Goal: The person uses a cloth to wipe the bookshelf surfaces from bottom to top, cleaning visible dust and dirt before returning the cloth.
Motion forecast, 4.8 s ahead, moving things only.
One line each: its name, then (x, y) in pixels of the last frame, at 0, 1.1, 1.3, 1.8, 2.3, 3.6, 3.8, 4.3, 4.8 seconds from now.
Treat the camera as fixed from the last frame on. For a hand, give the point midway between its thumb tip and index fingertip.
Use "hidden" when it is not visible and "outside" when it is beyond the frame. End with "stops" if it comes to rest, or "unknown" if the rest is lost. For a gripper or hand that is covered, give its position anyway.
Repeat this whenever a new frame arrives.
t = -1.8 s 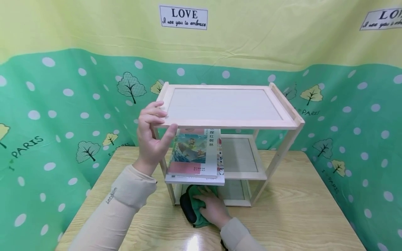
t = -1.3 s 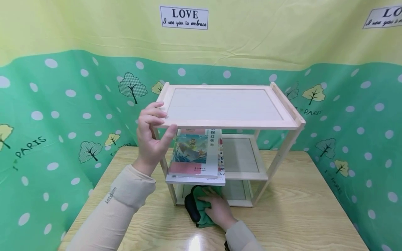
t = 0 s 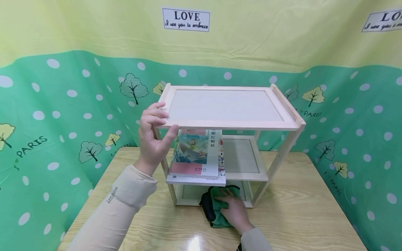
green cloth with black trim: (219, 206) (228, 206) (228, 206) (228, 206) (228, 206) (233, 198) (233, 198) (233, 198) (231, 202)
right hand: (218, 206) (225, 206) (226, 206) (225, 206) (225, 207) (230, 195) (225, 194) (228, 192) (228, 196)

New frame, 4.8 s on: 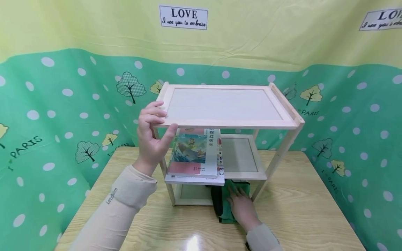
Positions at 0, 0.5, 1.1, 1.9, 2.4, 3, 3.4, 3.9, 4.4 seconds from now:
green cloth with black trim: (229, 201) (227, 205) (220, 206) (213, 205) (207, 205) (202, 205) stops
right hand: (227, 195) (222, 202) (215, 203) (206, 202) (198, 203) (194, 202) stops

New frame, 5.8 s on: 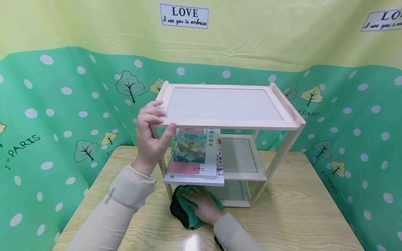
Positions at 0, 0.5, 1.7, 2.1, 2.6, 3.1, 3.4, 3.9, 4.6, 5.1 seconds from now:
green cloth with black trim: (191, 206) (192, 207) (197, 208) (201, 208) (203, 208) (204, 208) (206, 209) stops
right hand: (183, 202) (184, 203) (191, 205) (194, 205) (197, 205) (199, 205) (200, 206) stops

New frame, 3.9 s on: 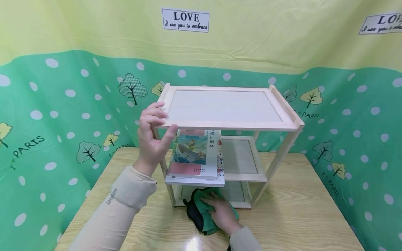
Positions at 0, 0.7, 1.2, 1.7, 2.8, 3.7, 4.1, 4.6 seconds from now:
green cloth with black trim: (207, 210) (208, 210) (210, 209) (211, 210) (221, 209) (226, 208) stops
right hand: (202, 207) (203, 207) (204, 207) (206, 207) (216, 206) (222, 206) stops

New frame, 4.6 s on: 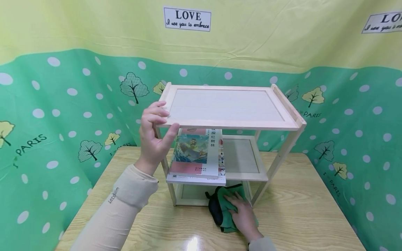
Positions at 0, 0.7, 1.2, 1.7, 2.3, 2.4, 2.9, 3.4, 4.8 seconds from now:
green cloth with black trim: (228, 207) (230, 207) (232, 207) (236, 208) (242, 207) (243, 207) (247, 208) (251, 201) (242, 173)
right hand: (225, 205) (228, 204) (231, 202) (238, 203) (245, 201) (246, 201) (251, 200) (256, 195) (242, 167)

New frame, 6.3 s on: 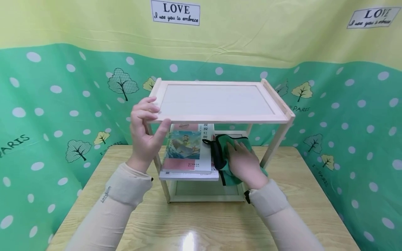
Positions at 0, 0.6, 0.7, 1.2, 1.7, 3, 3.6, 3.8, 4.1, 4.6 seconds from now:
green cloth with black trim: (234, 159) (231, 150) (231, 150) (231, 147) (230, 148) (232, 173) (232, 173) (232, 173) (232, 171) (231, 170)
right hand: (227, 149) (224, 141) (224, 139) (223, 137) (224, 138) (230, 168) (229, 169) (228, 170) (228, 170) (232, 172)

